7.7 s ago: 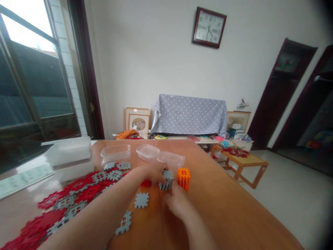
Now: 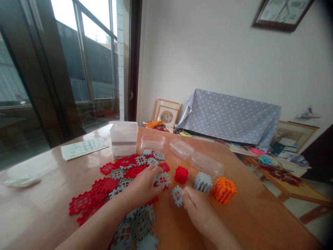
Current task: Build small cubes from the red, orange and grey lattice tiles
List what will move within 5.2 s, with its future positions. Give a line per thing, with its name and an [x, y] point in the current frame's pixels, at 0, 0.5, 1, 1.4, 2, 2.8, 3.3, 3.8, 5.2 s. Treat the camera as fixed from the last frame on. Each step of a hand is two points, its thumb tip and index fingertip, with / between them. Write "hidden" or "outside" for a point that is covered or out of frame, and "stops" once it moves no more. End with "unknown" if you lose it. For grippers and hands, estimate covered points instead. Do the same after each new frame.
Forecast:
grey window lattice tile: [178, 196] [187, 183] [177, 190] [175, 183] [172, 199] stops
grey window lattice tile: [162, 180] [172, 200] [171, 203] [171, 203] [171, 203] hidden hidden hidden hidden
grey window lattice tile: hidden [153, 176] [153, 176] [153, 176] [153, 176] [153, 176] [153, 176] [153, 175] [173, 185]
left hand: [161, 186]/[165, 176] [166, 207]/[174, 196] [175, 190]/[175, 190] [174, 190]/[168, 184] [159, 166]/[157, 171] [149, 160]/[147, 165] [154, 182]/[154, 177] [153, 179]/[153, 179] [172, 187]/[169, 184]
right hand: [183, 191]/[185, 205] [193, 181]/[192, 194] [183, 187]/[180, 196] [174, 195]/[180, 177] [176, 209]/[173, 191] [177, 208]/[174, 198] [177, 205]/[175, 193] [176, 205]/[176, 187] [182, 185]/[179, 179]

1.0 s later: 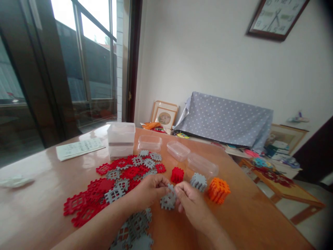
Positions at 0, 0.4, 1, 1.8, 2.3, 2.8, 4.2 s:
grey window lattice tile: [172, 190] [170, 183] [167, 199] stops
grey window lattice tile: [150, 173] [150, 173] [150, 173] [150, 173] [150, 173] [149, 175] [169, 185]
left hand: [171, 190]/[170, 190] [169, 190]/[163, 184] [155, 166]/[153, 172] [146, 161]/[143, 166] [150, 182]/[151, 177] [149, 180]/[149, 179] [167, 187]/[164, 184]
right hand: [178, 187]/[175, 196] [170, 195]/[175, 177] [171, 209]/[169, 191] [173, 208]/[170, 198] [173, 205]/[171, 193] [171, 205]/[172, 187] [177, 185]/[174, 179]

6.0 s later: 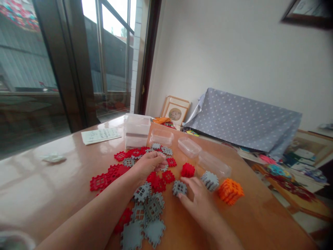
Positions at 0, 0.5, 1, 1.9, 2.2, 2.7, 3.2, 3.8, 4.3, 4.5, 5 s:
grey lattice tile: [139, 214] [139, 214] [132, 206] [145, 183] [147, 181] [147, 181] hidden hidden hidden hidden hidden
solid grey tile: [132, 235] [132, 235] [132, 235] [132, 235] [132, 235] [147, 220] [168, 195] [184, 188] [182, 179] stops
left hand: [167, 157]/[165, 160] [162, 152]/[159, 155] [148, 142]/[146, 146] [146, 142]/[145, 146] [146, 142]/[145, 146] [152, 144]/[150, 149] [170, 163]/[168, 165] [183, 182]/[181, 177] [176, 174]/[175, 171] [175, 173]/[173, 171] [175, 170]/[172, 171]
right hand: [181, 195]/[179, 181] [149, 240]/[148, 205] [132, 220]/[134, 201] [149, 178]/[149, 189] [143, 204]/[146, 200] [148, 246]/[149, 212] [170, 209]/[170, 191] [185, 197]/[185, 184] [198, 190]/[194, 189] [195, 189]/[189, 181] [190, 181]/[184, 178]

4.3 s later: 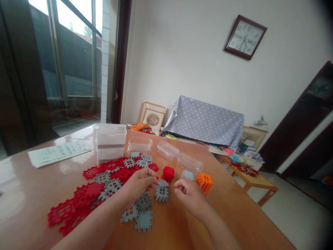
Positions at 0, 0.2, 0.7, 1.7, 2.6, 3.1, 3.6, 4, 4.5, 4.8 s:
solid grey tile: [163, 184] [163, 184] [161, 183] [162, 184] [189, 172] [188, 174] [187, 175] [187, 175] [187, 177] [188, 175]
left hand: [157, 180]/[156, 178] [156, 180]/[154, 178] [155, 177]/[153, 178] [160, 180]/[158, 184] [159, 176]/[156, 180] [158, 176]/[156, 179] [157, 177]/[155, 179] [158, 178]/[155, 179] [156, 176]/[154, 177] [148, 180]/[149, 179]
right hand: [178, 191]/[175, 190] [176, 191]/[170, 184] [171, 184]/[166, 183] [164, 195]/[164, 172] [190, 177]/[191, 166] unknown

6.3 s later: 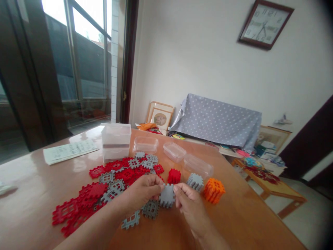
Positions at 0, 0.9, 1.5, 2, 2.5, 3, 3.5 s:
solid grey tile: [167, 194] [169, 198] [196, 178] stops
left hand: [166, 184]/[163, 190] [167, 185]/[165, 190] [160, 177]/[159, 183] [160, 178]/[159, 183] [158, 175]/[156, 179] [151, 182]/[151, 182] [150, 218]/[160, 204]
right hand: [176, 186]/[173, 195] [168, 207]/[168, 187] [198, 181]/[198, 173] [197, 177]/[199, 170] [197, 176]/[195, 170] [172, 193]/[174, 201] [167, 204]/[168, 188]

